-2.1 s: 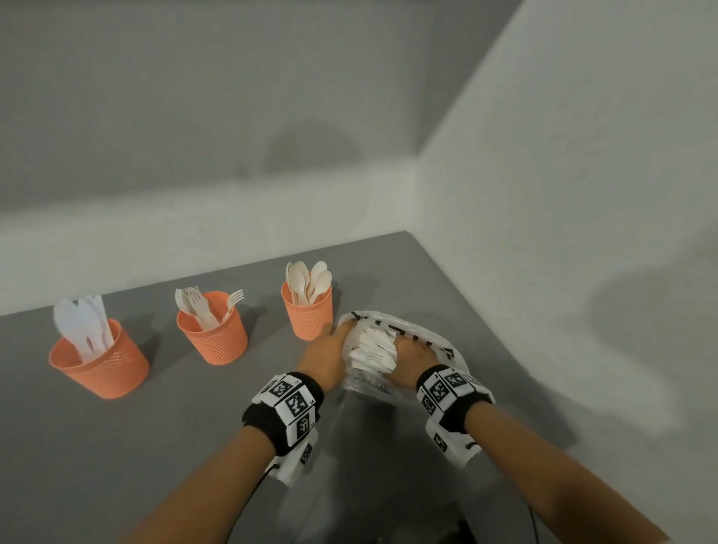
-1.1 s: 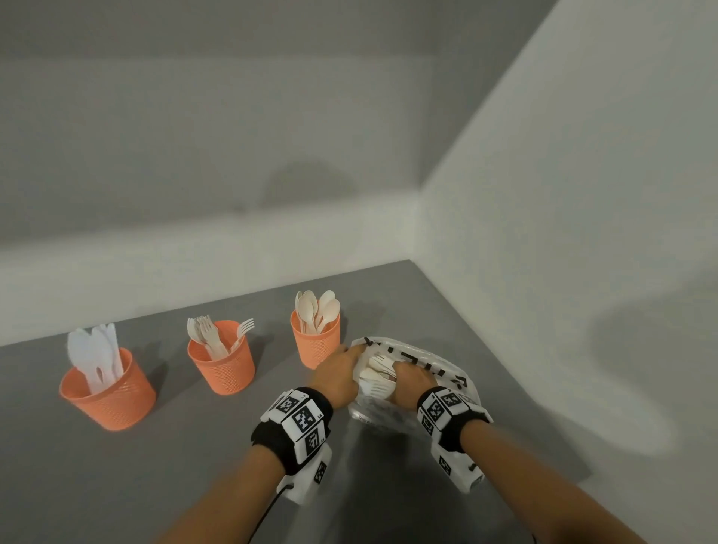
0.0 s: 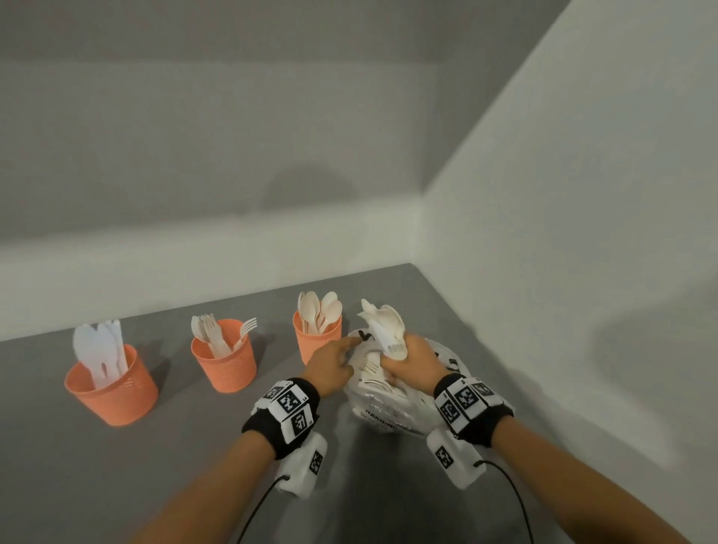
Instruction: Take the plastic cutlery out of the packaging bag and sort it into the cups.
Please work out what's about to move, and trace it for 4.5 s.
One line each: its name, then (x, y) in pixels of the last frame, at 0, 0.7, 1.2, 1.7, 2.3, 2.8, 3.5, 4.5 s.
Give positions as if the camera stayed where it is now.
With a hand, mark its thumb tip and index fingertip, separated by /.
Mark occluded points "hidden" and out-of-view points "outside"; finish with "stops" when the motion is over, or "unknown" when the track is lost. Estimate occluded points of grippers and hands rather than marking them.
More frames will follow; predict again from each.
bunch of mixed white plastic cutlery: (387, 335) (293, 335) (194, 348) (149, 370) (141, 378) (173, 370) (195, 370) (191, 365)
left hand: (348, 365)/(361, 337) (282, 364)/(298, 371) (178, 383)/(201, 376) (154, 379)/(165, 364) (163, 353)/(164, 355) (147, 328)/(167, 346) (104, 332)/(114, 336) (163, 335)/(168, 345)
right hand: (383, 359)/(383, 357) (268, 312)/(273, 319) (141, 357)/(166, 342) (136, 381)/(139, 367) (114, 399)/(116, 405) (141, 368)/(133, 375) (160, 377)/(155, 377) (164, 368)/(178, 362)

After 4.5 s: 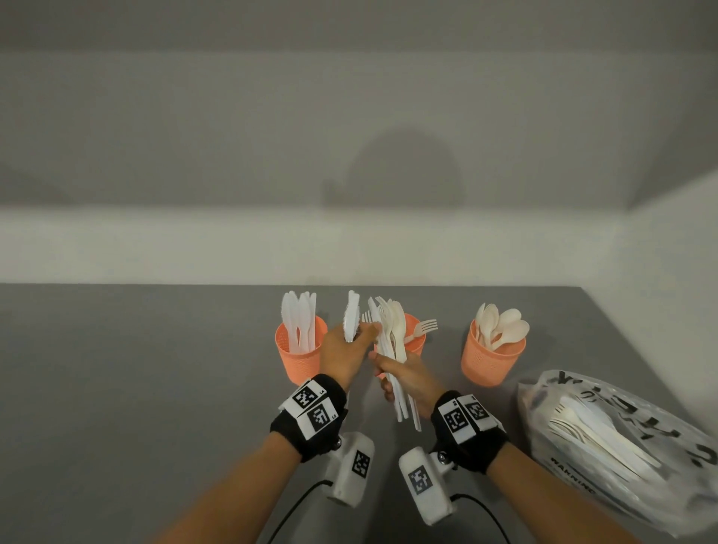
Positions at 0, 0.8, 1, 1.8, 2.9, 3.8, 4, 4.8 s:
bunch of mixed white plastic cutlery: (393, 357) (399, 360) (410, 360) (377, 341) (390, 352) (387, 331) stops
bunch of white plastic knives: (351, 331) (347, 346) (328, 340) (357, 336) (345, 336) (271, 265) (288, 292) (304, 319)
left hand: (376, 323)/(377, 333) (352, 317)/(365, 337) (340, 307)/(339, 323) (392, 316)/(379, 321) (372, 327)/(371, 329) (286, 243)/(287, 276) (306, 278)/(305, 296) (387, 328)/(392, 339)
right hand: (368, 352)/(372, 347) (375, 346)/(372, 354) (383, 343)/(382, 353) (363, 360)/(352, 344) (372, 334)/(360, 332) (372, 330)/(373, 331) (377, 330)/(372, 326) (377, 335)/(381, 326)

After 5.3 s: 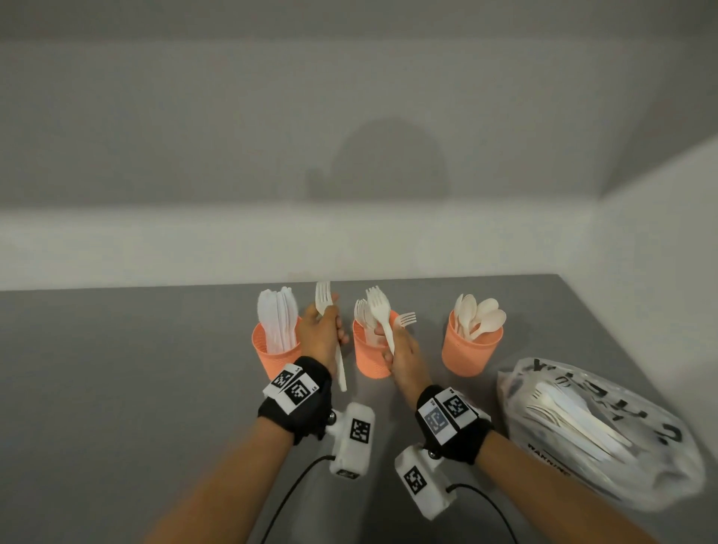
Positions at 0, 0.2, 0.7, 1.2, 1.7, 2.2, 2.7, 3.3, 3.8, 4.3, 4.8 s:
bunch of mixed white plastic cutlery: (384, 322) (379, 320) (388, 322) (402, 333) (497, 288) (485, 307) hidden hidden hidden hidden hidden
few white plastic forks: (331, 333) (350, 345) (342, 338) (382, 308) (354, 283) (368, 301) hidden hidden hidden hidden hidden
left hand: (334, 308)/(339, 297) (368, 316)/(368, 331) (346, 313)/(353, 318) (399, 308)/(397, 317) (359, 269)/(367, 274) (373, 298)/(372, 288) (397, 303)/(382, 295) (425, 312)/(425, 288) (504, 396)/(514, 395) (522, 406)/(534, 382) (518, 402)/(531, 378)
right hand: (392, 324)/(374, 328) (385, 324)/(376, 329) (389, 334)/(385, 324) (394, 333)/(388, 321) (486, 283)/(479, 288) (475, 299)/(480, 291) (459, 317)/(462, 305) (498, 336)/(484, 336) (576, 435)/(574, 415) (558, 431)/(558, 393) (562, 430)/(561, 409)

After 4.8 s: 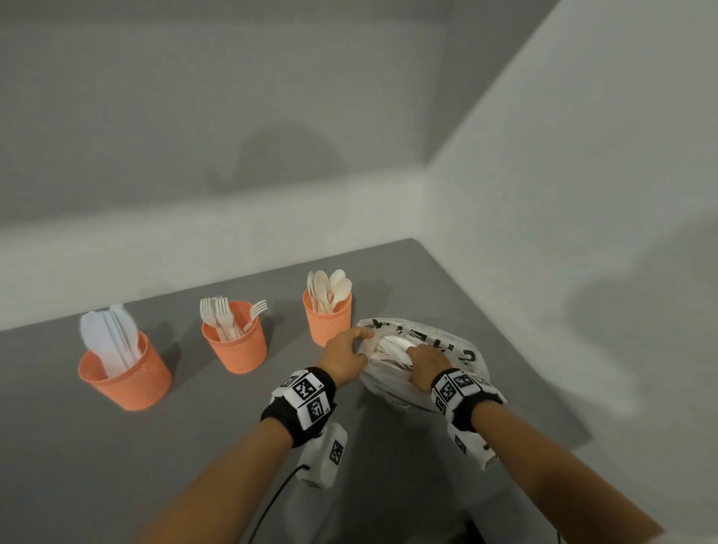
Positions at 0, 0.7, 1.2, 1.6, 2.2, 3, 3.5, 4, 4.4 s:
bunch of mixed white plastic cutlery: (394, 351) (393, 355) (396, 343) (376, 310) (254, 327) (166, 372) (181, 362) (199, 359) (228, 350)
left hand: (360, 357)/(371, 333) (356, 360)/(366, 338) (358, 342)/(366, 329) (321, 340)/(333, 339) (223, 340)/(263, 367) (182, 337)/(198, 359) (178, 347)/(165, 360) (175, 347)/(185, 357) (141, 346)/(146, 345)
right hand: (408, 370)/(408, 353) (400, 377)/(404, 360) (397, 363)/(396, 351) (351, 295)/(357, 312) (232, 339)/(229, 336) (141, 395)/(142, 397) (158, 373)/(154, 381) (177, 359)/(171, 371) (207, 356)/(198, 361)

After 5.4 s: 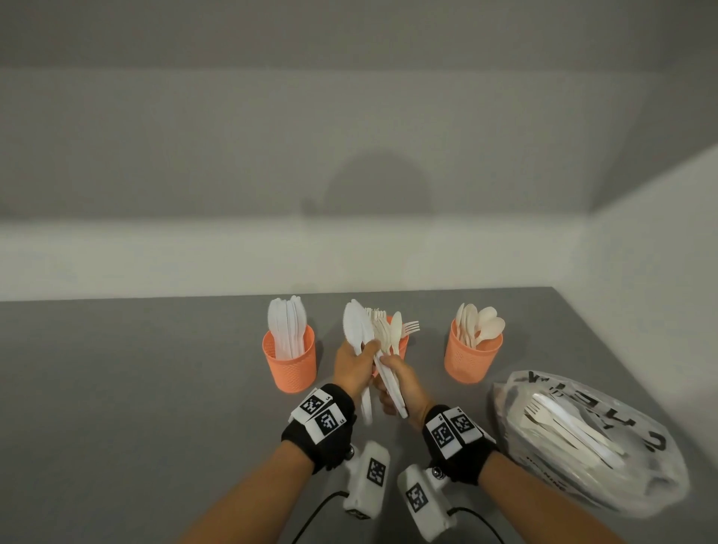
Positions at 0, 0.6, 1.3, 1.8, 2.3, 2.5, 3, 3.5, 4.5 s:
bunch of mixed white plastic cutlery: (388, 361) (369, 361) (370, 345) (373, 341) (392, 355) (418, 339) (506, 302) hidden hidden
bunch of white plastic knives: (361, 351) (305, 346) (289, 320) (279, 327) stops
few white plastic forks: hidden hidden hidden hidden hidden (395, 355) (372, 301) (381, 327) hidden
left hand: (373, 342)/(374, 341) (308, 324)/(309, 332) (295, 299)/(285, 308) (328, 296)/(329, 296) (376, 326)/(386, 338) (382, 322)/(386, 324) (361, 276)/(364, 265) (370, 308)/(367, 297) (509, 355)/(518, 358)
right hand: (380, 356)/(379, 380) (365, 350)/(350, 361) (370, 334)/(355, 348) (373, 330)/(354, 340) (394, 341)/(383, 369) (414, 346)/(401, 350) (488, 310)/(489, 295) (478, 321)/(483, 297) (539, 383)/(537, 401)

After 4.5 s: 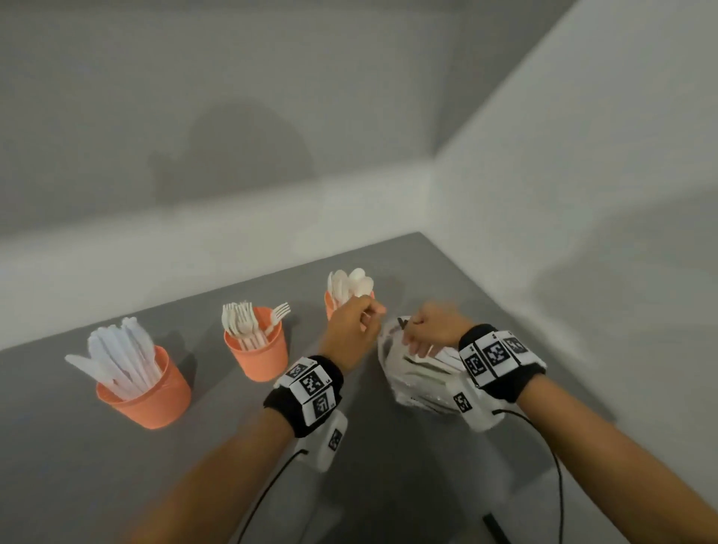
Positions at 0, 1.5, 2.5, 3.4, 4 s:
clear printed plastic bag: (435, 368) (458, 369) (437, 389) stops
bunch of mixed white plastic cutlery: hidden (424, 350) (391, 289) (272, 321) (250, 345)
left hand: (376, 314)/(383, 315) (394, 353)/(399, 326) (326, 332)/(349, 340) (272, 344)/(286, 342) (264, 387)/(271, 383)
right hand: (406, 332)/(408, 348) (432, 373)/(428, 354) (377, 280)/(380, 288) (250, 317)/(255, 304) (221, 359)/(212, 366)

